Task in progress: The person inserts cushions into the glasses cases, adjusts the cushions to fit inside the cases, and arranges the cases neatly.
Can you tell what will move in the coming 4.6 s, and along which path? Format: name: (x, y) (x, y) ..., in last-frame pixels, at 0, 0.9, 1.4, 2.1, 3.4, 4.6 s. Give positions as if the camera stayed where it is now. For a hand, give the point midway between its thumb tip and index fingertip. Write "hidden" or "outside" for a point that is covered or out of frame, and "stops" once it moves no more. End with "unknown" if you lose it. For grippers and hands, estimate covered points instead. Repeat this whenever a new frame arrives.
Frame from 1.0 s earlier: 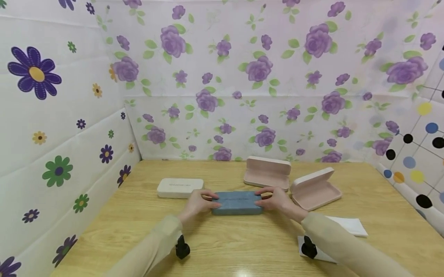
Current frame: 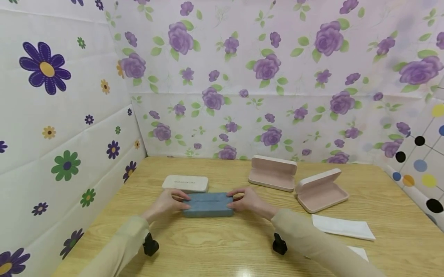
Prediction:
blue glasses case: (208, 205) (182, 207) (179, 206) stops
left hand: (189, 201) (162, 201) (159, 201) (158, 194) (264, 189) (312, 214)
right hand: (225, 199) (198, 203) (195, 203) (200, 199) (300, 182) (352, 218)

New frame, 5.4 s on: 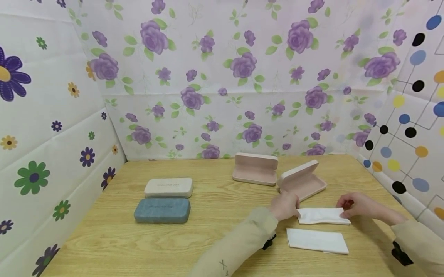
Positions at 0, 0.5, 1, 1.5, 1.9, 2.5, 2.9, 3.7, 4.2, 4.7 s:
white folded cushion cloth: (324, 216) (324, 216) (317, 204) (310, 193) (306, 187) (304, 185) (305, 186) stops
left hand: (294, 211) (295, 208) (293, 197) (285, 189) (281, 187) (284, 189) (284, 190) (285, 190) (279, 187) (284, 178)
right hand: (333, 210) (333, 208) (330, 200) (322, 187) (318, 178) (312, 173) (311, 174) (310, 175) (316, 168) (314, 162)

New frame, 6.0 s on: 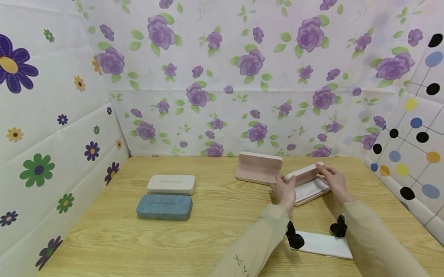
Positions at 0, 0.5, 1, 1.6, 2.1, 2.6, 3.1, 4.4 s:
left hand: (287, 174) (288, 176) (289, 179) (290, 180) (291, 182) (291, 184) (292, 184) (288, 192)
right hand: (316, 165) (316, 164) (316, 166) (318, 167) (317, 169) (320, 175) (319, 175) (318, 181)

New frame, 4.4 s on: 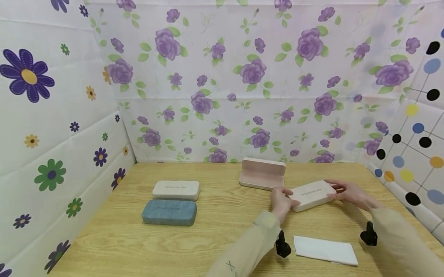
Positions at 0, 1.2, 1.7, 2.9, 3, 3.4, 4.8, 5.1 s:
white glasses case with pink lining: (312, 195) (263, 199) (235, 195) (222, 188) (222, 188) (229, 186) stops
left hand: (291, 197) (242, 193) (218, 189) (207, 185) (208, 185) (215, 177) (292, 223) (294, 228)
right hand: (321, 186) (284, 195) (258, 193) (245, 187) (246, 186) (260, 181) (329, 226) (335, 231)

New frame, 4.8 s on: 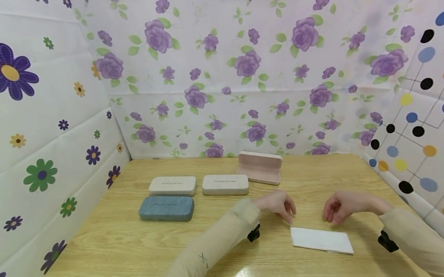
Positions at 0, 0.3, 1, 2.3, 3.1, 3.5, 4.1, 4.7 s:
white folded cushion cloth: (321, 240) (321, 240) (321, 238) (299, 191) (273, 174) (266, 169) (258, 168) (259, 172)
left hand: (288, 215) (291, 221) (292, 226) (275, 187) (251, 167) (246, 164) (239, 162) (239, 165)
right hand: (324, 217) (330, 222) (333, 227) (311, 184) (287, 171) (280, 166) (272, 167) (273, 170)

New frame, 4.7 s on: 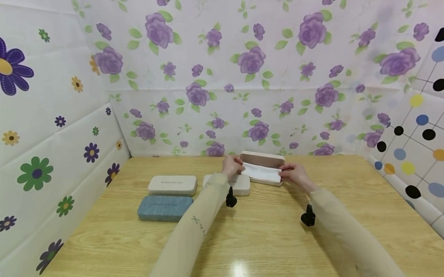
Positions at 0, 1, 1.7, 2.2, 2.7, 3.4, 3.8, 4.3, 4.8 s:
white glasses case with pink lining: (263, 165) (263, 165) (262, 168) (262, 168) (262, 169) (264, 169) (266, 169) (276, 170) (279, 171)
left hand: (241, 165) (237, 159) (241, 155) (241, 152) (241, 152) (244, 153) (245, 154) (255, 155) (258, 156)
right hand: (275, 171) (282, 167) (280, 159) (280, 157) (279, 157) (281, 157) (281, 157) (293, 158) (296, 159)

